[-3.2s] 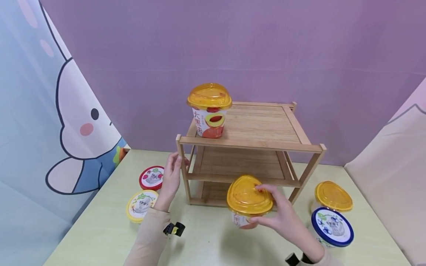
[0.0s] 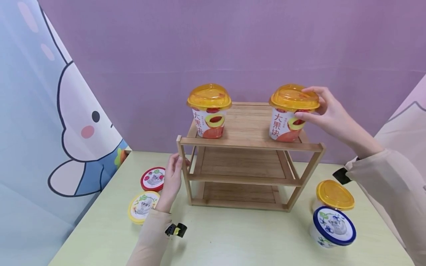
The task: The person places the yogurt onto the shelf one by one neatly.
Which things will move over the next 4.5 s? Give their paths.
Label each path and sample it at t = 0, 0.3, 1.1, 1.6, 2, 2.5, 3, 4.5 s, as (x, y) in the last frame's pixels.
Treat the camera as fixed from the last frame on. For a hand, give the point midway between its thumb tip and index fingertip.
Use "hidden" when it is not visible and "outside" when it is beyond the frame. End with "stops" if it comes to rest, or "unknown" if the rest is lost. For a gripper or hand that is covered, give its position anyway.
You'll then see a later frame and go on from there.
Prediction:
right hand: (298, 102) (299, 102) (301, 100) (315, 108) (326, 125) (329, 151) (326, 184) (326, 228)

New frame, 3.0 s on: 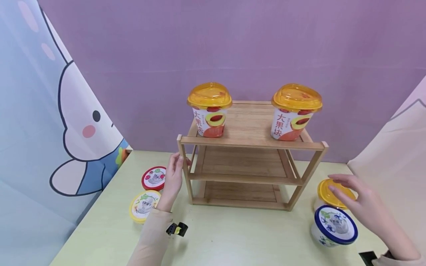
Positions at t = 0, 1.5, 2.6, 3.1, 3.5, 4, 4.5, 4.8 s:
right hand: (328, 184) (328, 228) (323, 228) (322, 227) (319, 225) (318, 225) (323, 225) (337, 226)

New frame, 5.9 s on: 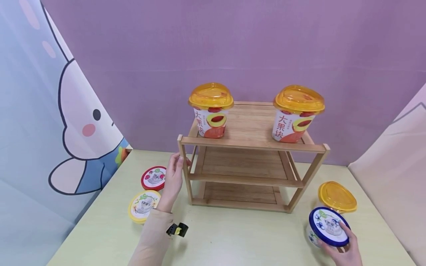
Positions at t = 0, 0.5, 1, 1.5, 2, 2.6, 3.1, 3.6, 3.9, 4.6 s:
blueberry yogurt cup with blue lid: (328, 228) (328, 228) (326, 224) (314, 213) (297, 201) (273, 188) (249, 180) (230, 173) (222, 168) (213, 162)
right hand: (330, 231) (332, 232) (330, 228) (319, 218) (303, 207) (279, 194) (253, 185) (234, 177) (225, 171) (213, 161)

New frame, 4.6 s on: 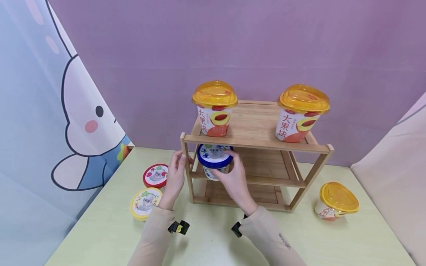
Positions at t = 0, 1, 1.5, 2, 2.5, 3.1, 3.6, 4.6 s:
right hand: (216, 160) (215, 153) (216, 151) (217, 152) (217, 153) (223, 156) (233, 165) (263, 190)

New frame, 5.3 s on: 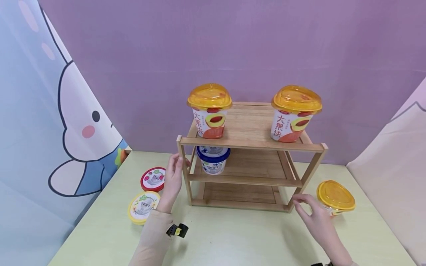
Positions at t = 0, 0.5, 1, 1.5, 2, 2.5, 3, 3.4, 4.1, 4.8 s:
right hand: (294, 202) (315, 205) (329, 202) (334, 199) (331, 200) (326, 199) (323, 198) (324, 198) (338, 199) (335, 200)

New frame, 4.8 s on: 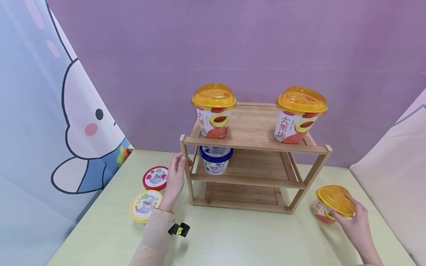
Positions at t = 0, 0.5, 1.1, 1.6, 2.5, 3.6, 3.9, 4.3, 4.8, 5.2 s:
peach yogurt cup with orange lid: (333, 204) (332, 204) (333, 204) (335, 202) (338, 202) (309, 191) (297, 181) (288, 173) (283, 169) (282, 166)
right hand: (338, 202) (336, 203) (337, 204) (339, 202) (347, 205) (317, 196) (304, 183) (293, 172) (288, 161) (287, 154)

